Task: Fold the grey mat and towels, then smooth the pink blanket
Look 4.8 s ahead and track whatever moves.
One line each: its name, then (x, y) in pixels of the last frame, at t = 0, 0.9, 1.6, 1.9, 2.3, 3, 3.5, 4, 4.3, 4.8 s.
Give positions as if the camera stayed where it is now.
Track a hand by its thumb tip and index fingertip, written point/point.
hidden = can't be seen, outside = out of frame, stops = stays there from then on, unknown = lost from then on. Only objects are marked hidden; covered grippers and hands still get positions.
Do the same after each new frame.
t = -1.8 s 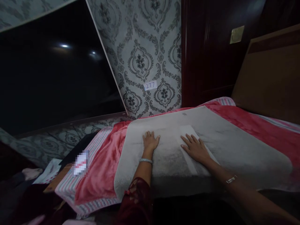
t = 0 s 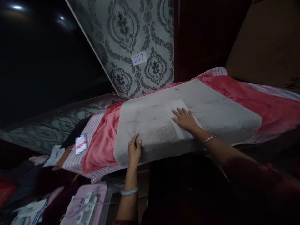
small grey towel with white band: (164, 124) (166, 123) (165, 125) (164, 124) (164, 125) (160, 127) (165, 125) (166, 135) (174, 144) (183, 151)
left hand: (138, 141)/(137, 134) (153, 114)/(149, 108) (150, 115)/(145, 111) (150, 116)/(147, 111) (147, 113)/(142, 110) (139, 130)/(132, 127) (139, 127)/(132, 122) (137, 143)/(132, 136) (143, 125)/(142, 124) (165, 119)/(161, 123)
right hand: (172, 117)/(172, 111) (171, 117)/(171, 111) (171, 116)/(171, 110) (168, 108)/(169, 103) (169, 111)/(169, 105) (170, 110)/(169, 106) (170, 148)/(167, 151) (173, 142)/(172, 137) (187, 150)/(186, 145) (207, 151)/(201, 148)

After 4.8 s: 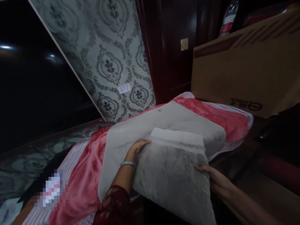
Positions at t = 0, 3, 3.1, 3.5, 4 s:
small grey towel with white band: (174, 173) outside outside outside outside
left hand: (153, 141)/(150, 146) (277, 82)/(279, 83) outside outside outside

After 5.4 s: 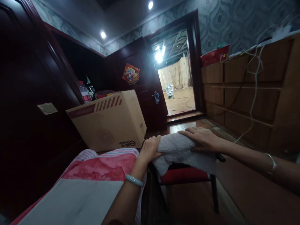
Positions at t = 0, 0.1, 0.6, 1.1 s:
small grey towel with white band: (180, 148) (180, 147) (178, 150) (187, 159)
left hand: (163, 154)/(161, 139) (162, 154)/(161, 138) (125, 182)/(131, 163) outside
right hand: (190, 148)/(178, 132) (190, 147)/(177, 131) (191, 148)/(177, 132) (180, 156)/(166, 142)

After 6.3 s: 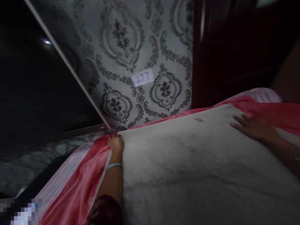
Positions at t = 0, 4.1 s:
large grey mat: (192, 172) (209, 206)
left hand: (119, 138)/(121, 136) (122, 189)/(121, 182)
right hand: (233, 121)/(234, 116) outside/(294, 154)

